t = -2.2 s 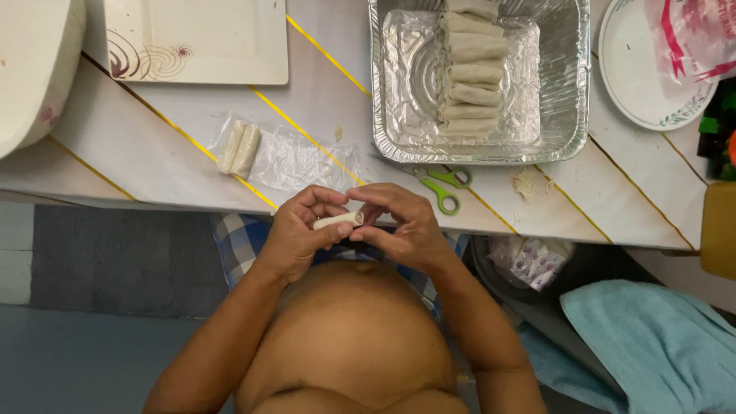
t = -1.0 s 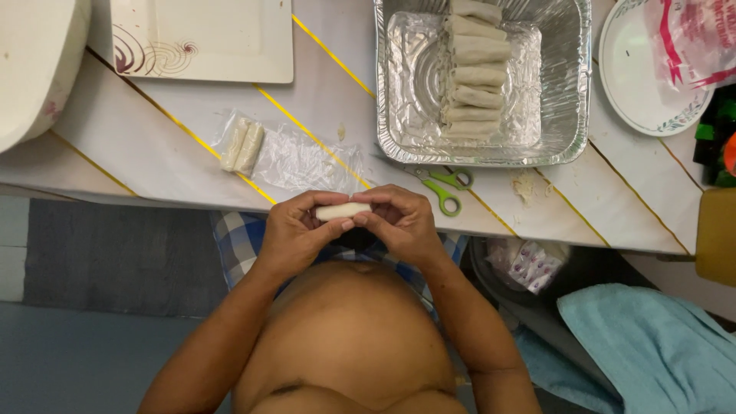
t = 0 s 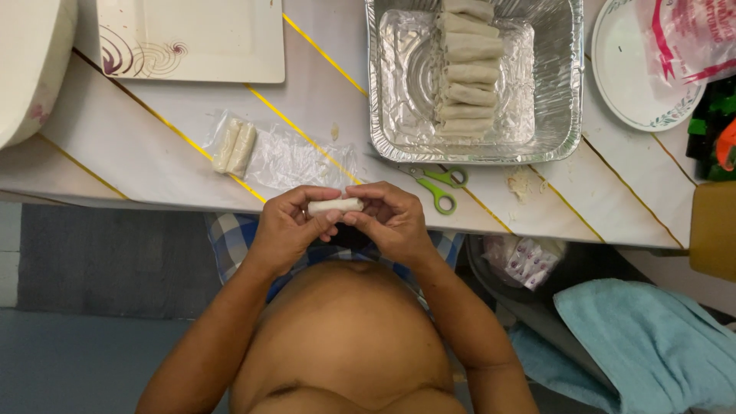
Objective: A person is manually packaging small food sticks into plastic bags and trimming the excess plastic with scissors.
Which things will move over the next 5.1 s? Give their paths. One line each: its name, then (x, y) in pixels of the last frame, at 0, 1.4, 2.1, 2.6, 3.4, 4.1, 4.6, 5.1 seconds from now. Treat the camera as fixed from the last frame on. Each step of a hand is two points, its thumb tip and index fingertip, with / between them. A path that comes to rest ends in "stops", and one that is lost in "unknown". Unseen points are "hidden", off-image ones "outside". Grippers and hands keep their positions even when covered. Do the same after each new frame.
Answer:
white spring roll stick: (335, 206) (318, 222) (323, 233) (259, 240) (270, 240) (257, 269) (259, 265) (273, 257)
left hand: (338, 213)/(336, 193) (324, 228)/(320, 197) (331, 275)/(317, 218) (265, 270)/(246, 229) (274, 263)/(259, 241) (287, 257)/(269, 245) (285, 255)/(271, 242) (293, 256)/(276, 246)
right hand: (346, 218)/(348, 188) (325, 231)/(323, 213) (344, 227)/(339, 213) (298, 221)/(285, 219) (311, 230)/(310, 206) (263, 284)/(262, 275) (269, 277)/(269, 270) (279, 267)/(280, 232)

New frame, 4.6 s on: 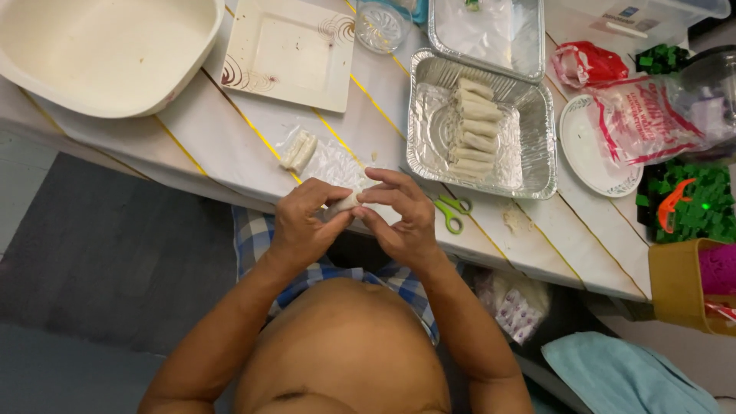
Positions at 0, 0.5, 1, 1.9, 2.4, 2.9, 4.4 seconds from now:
white spring roll stick: (344, 204) (347, 208) (340, 221) (336, 210) (344, 217) (292, 145) (310, 137)
left hand: (356, 207)/(352, 191) (358, 213)/(351, 199) (355, 233)/(343, 200) (330, 215)/(334, 202) (341, 225)/(343, 213) (292, 150)/(284, 141) (314, 137)/(303, 135)
right hand: (356, 207)/(360, 198) (351, 215)/(358, 187) (351, 221)/(352, 200) (345, 228)/(356, 180) (348, 221)/(357, 188) (373, 197)/(382, 179) (335, 162)/(331, 148)

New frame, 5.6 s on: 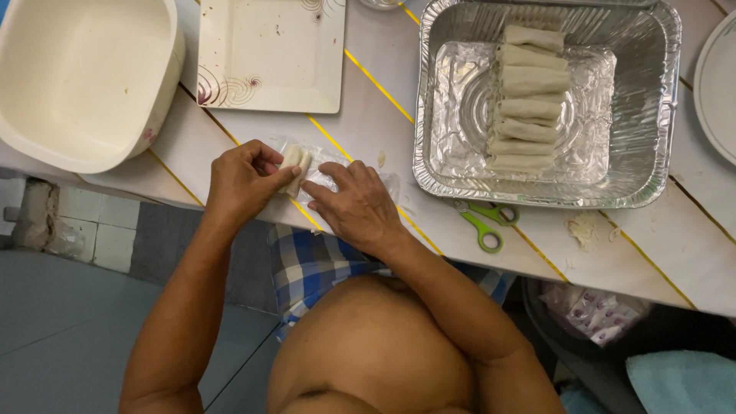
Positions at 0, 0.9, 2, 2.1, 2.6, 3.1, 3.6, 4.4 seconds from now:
white spring roll stick: (289, 163) (279, 183) (275, 229) (280, 239) (278, 251) (258, 254) (261, 258) (265, 259)
left hand: (293, 172)/(279, 165) (287, 189)/(268, 176) (293, 234)/(279, 209) (297, 246)/(286, 220) (292, 257)/(286, 233) (270, 258)/(267, 233) (276, 263)/(269, 240) (279, 265)/(274, 240)
right hand: (309, 201)/(302, 185) (318, 195)/(315, 178) (333, 229)/(324, 220) (343, 233)/(325, 227) (373, 252)/(361, 251) (465, 241)/(469, 224) (485, 240)/(491, 217) (493, 257)/(491, 234)

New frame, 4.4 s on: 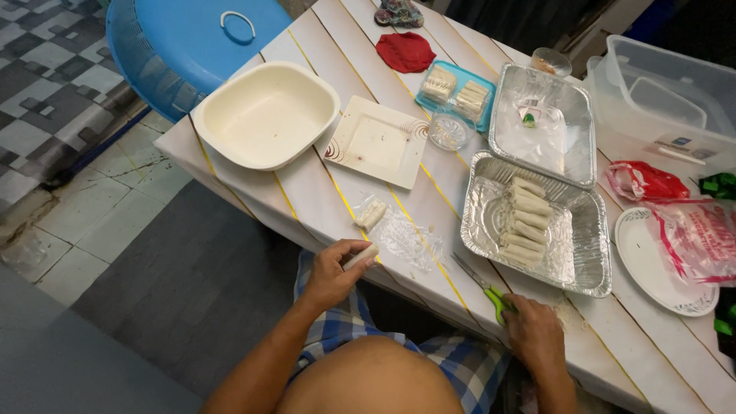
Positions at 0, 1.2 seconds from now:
right hand: (506, 317)/(505, 299) (522, 323)/(514, 303)

